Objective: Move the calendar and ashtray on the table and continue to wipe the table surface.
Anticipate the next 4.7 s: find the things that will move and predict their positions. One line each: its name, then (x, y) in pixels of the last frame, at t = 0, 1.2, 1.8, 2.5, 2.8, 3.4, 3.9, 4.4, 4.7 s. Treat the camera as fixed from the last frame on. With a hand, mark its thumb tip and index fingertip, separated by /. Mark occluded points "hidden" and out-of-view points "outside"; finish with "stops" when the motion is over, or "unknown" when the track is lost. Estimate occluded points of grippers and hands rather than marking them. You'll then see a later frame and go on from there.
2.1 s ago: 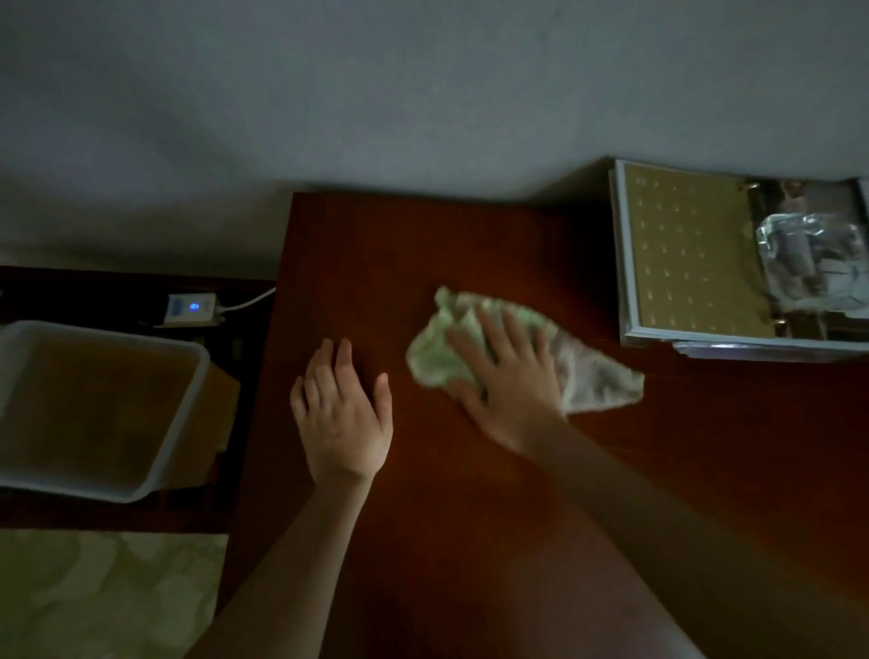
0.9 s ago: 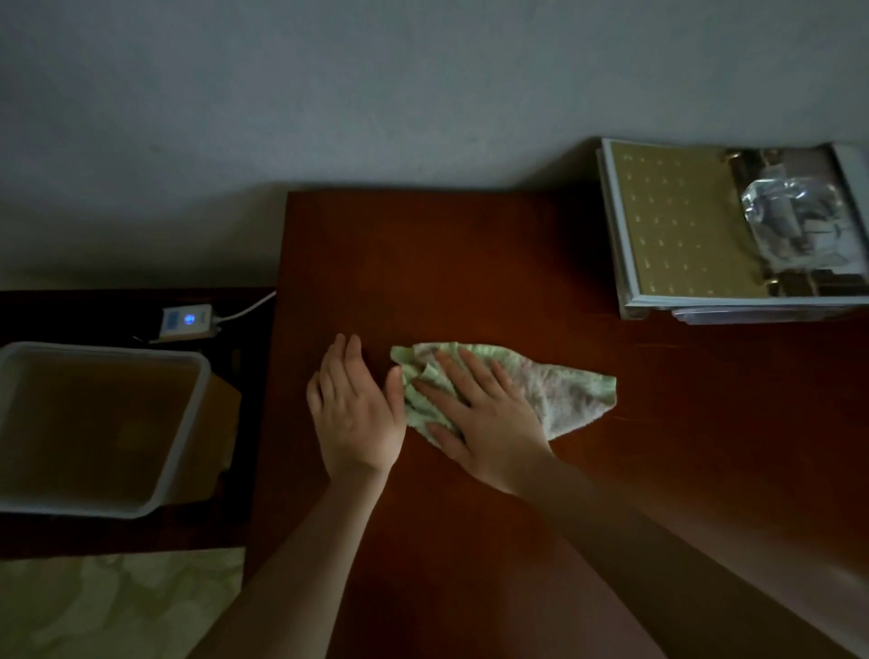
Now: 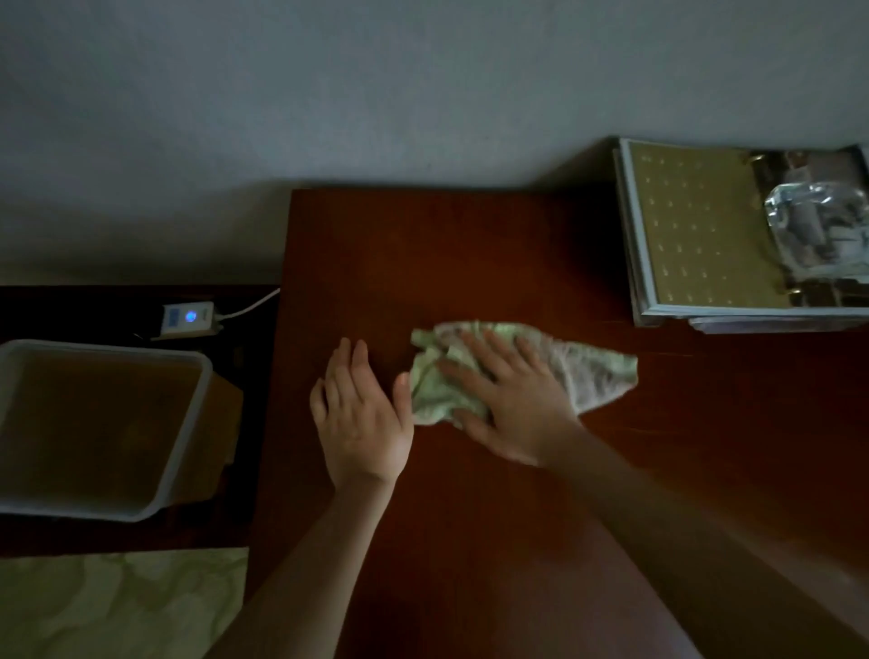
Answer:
light green cleaning cloth: (513, 371) (518, 503) outside (557, 514) outside outside outside outside outside
left hand: (396, 368)/(355, 349) (314, 374)/(295, 350) (237, 449)/(297, 469) (403, 488)/(351, 450) (495, 503)/(445, 456) (668, 524)/(608, 479) (683, 482)/(618, 440) (602, 284)/(587, 293) (656, 257)/(628, 260)
right hand: (454, 410)/(445, 359) (467, 555)/(448, 488) outside (492, 545)/(485, 481) outside (796, 596)/(767, 527) outside outside outside/(857, 245)

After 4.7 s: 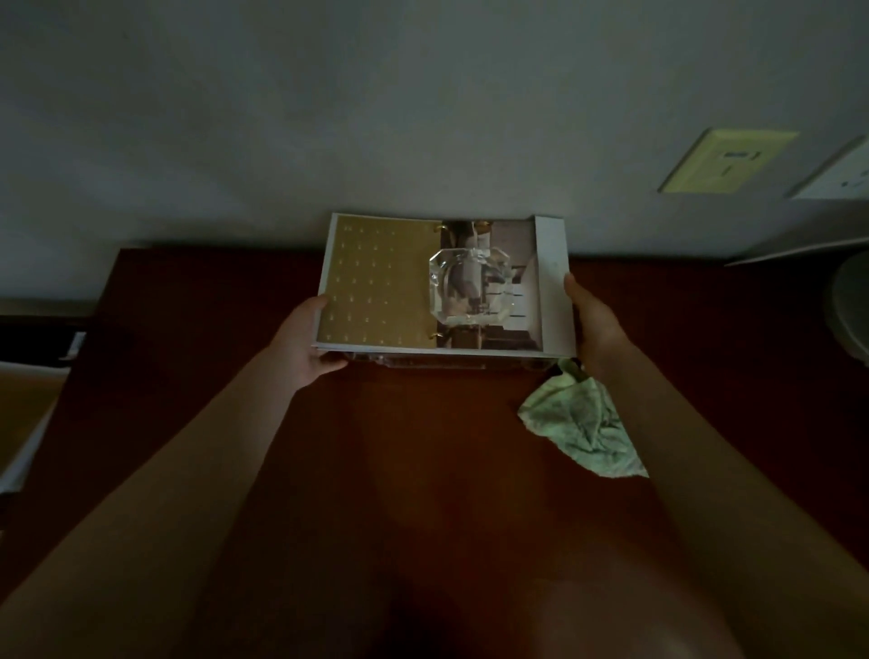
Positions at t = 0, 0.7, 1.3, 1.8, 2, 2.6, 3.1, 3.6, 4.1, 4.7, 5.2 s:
light green cleaning cloth: (589, 425) (589, 425) (589, 425) (589, 425) (605, 423) (382, 495) (374, 312) (496, 415) (524, 348) outside (598, 551)
gold and white desk calendar: (437, 285) (287, 300) (215, 295) (202, 276) stops
clear glass ashtray: (470, 287) (292, 297) (197, 296) (191, 288) stops
clear acrylic tray: (441, 361) (277, 371) (197, 368) (180, 363) stops
left hand: (336, 304)/(335, 305) (155, 304)/(165, 312) (58, 304)/(77, 312) (44, 373)/(94, 379) (125, 405)/(141, 404) (259, 442)/(236, 414) (240, 443)/(227, 421) (368, 438)/(338, 413) (414, 435)/(406, 374) (423, 600)/(423, 527) (465, 527)/(457, 473)
right hand: (560, 276)/(541, 295) (363, 315)/(374, 307) (256, 314)/(281, 310) (437, 392)/(445, 383) (565, 430)/(605, 402) (355, 556)/(341, 508) (338, 345)/(336, 320) (468, 456)/(452, 418) (486, 374)/(485, 339) outside (539, 561)/(551, 503)

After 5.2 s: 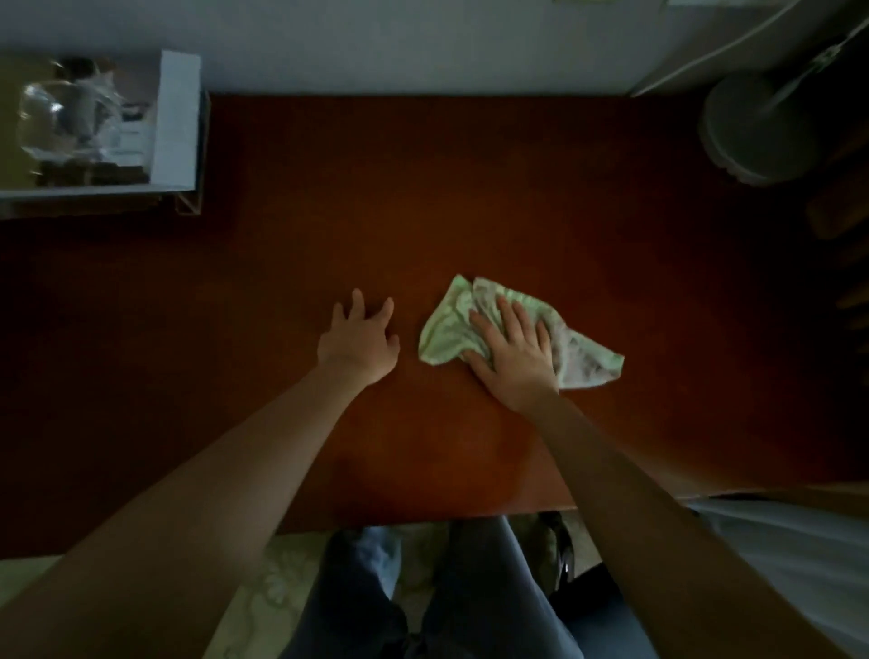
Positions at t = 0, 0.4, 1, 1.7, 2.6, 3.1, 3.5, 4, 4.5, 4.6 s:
light green cleaning cloth: (513, 334) (525, 154) (613, 423) (640, 194) (775, 392) (791, 343) (780, 299) (668, 392) (382, 357) (341, 358)
left hand: (397, 330)/(387, 290) (453, 255)/(430, 221) (469, 267)/(436, 239) (536, 298)/(502, 202) (568, 304)/(528, 232) (595, 355)/(565, 272) (592, 355)/(566, 272) (558, 330)/(543, 310) (224, 316)/(239, 320) (138, 315)/(156, 315)
right hand: (464, 349)/(474, 306) (488, 164)/(494, 132) (592, 463)/(574, 417) (612, 197)/(615, 162) (761, 393)/(762, 354) (780, 342)/(779, 310) (771, 299)/(786, 274) (635, 381)/(646, 351) (312, 384)/(338, 361) (259, 386)/(277, 345)

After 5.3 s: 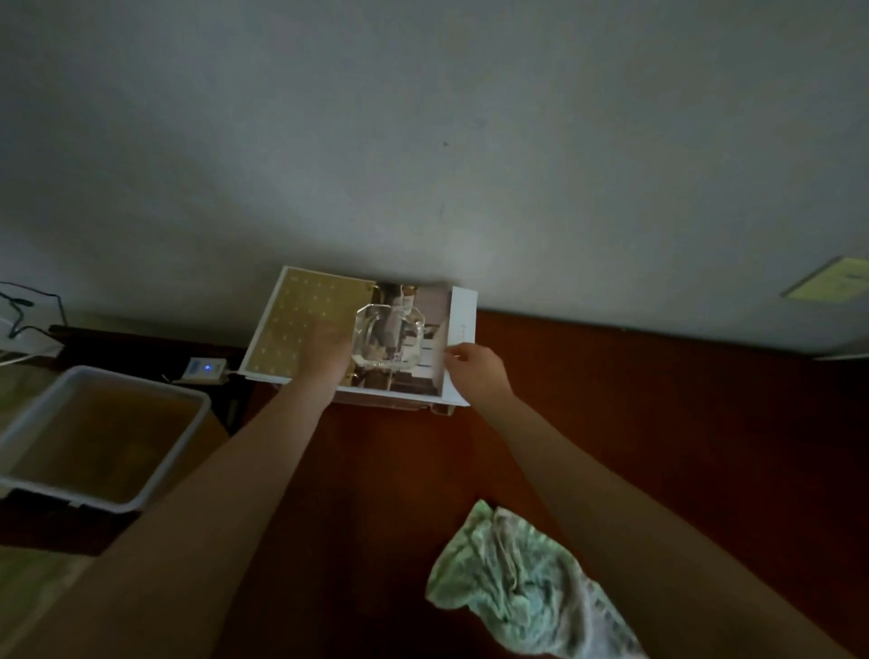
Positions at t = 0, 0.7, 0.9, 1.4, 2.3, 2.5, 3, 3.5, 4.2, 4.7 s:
gold and white desk calendar: (360, 336) (360, 336) (360, 336) (360, 336) (367, 337) (368, 337) (382, 334) (498, 307) (560, 302) (573, 295)
clear glass ashtray: (390, 338) (517, 322) (588, 346) (653, 370) stops
left hand: (346, 332)/(353, 331) (487, 315)/(489, 315) (558, 342)/(552, 343) (625, 368)/(619, 367) (285, 324)/(297, 329) (291, 341)/(268, 343) (289, 326)/(270, 341) (398, 343)/(409, 346) (579, 418)/(573, 403) (533, 395)/(535, 400)
right hand: (451, 351)/(448, 346) (542, 338)/(537, 330) (615, 357)/(605, 348) (688, 377)/(679, 370) (462, 365)/(473, 358) (430, 371)/(467, 362) (454, 371)/(486, 352) (614, 307)/(642, 266) (694, 247)/(670, 186) (665, 248)/(642, 195)

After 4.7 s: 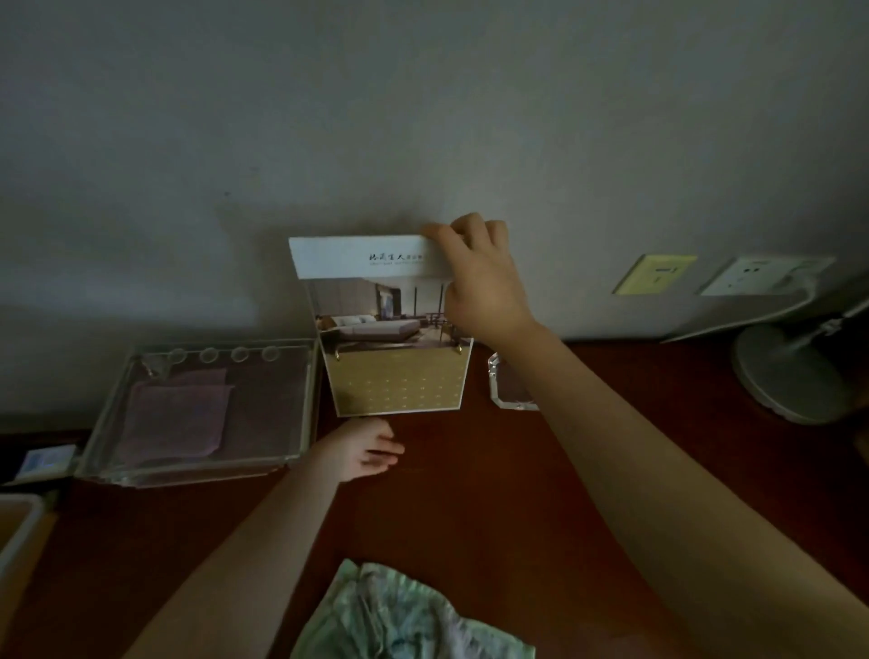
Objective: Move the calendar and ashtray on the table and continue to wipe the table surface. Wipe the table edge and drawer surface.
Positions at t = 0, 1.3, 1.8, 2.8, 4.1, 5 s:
light green cleaning cloth: (394, 618) (394, 618) (401, 629) (397, 572) outside outside
left hand: (388, 436)/(395, 439) (327, 366)/(338, 368) (296, 498)/(317, 488) (262, 617)/(260, 541) outside outside
right hand: (460, 278)/(428, 230) (473, 339)/(459, 347) (380, 647)/(375, 578) (342, 641)/(340, 583) outside outside

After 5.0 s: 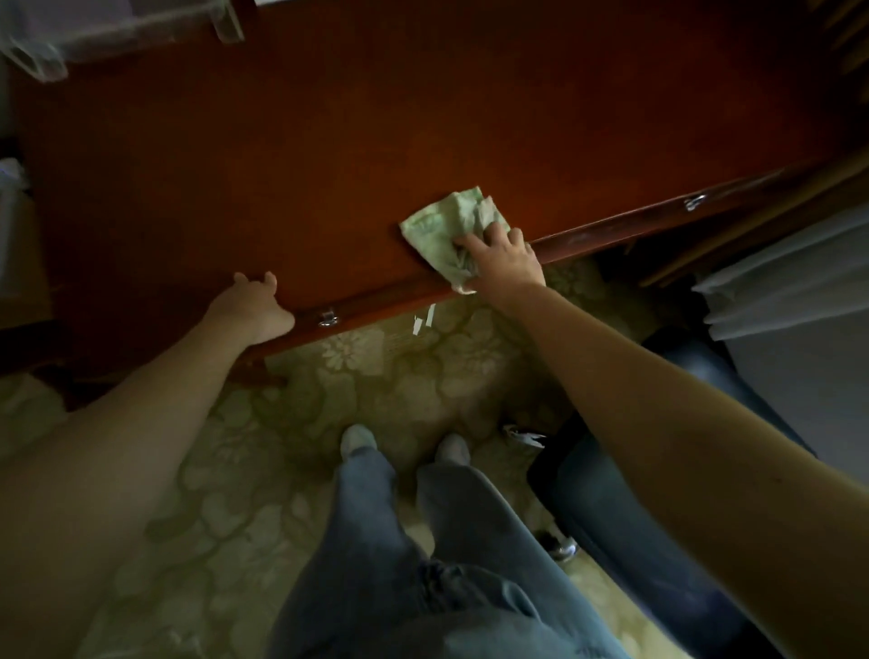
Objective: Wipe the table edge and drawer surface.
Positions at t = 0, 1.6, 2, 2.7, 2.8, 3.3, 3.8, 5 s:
light green cleaning cloth: (458, 236) (461, 261) (459, 257) (598, 212) (592, 213) (508, 254) (659, 196) (416, 277)
right hand: (466, 283)/(462, 236) (437, 267)/(454, 238) (435, 257)/(456, 233) (593, 213)/(616, 196) (587, 211)/(608, 198) (479, 253)/(495, 229) (649, 198)/(677, 176) (392, 276)/(404, 255)

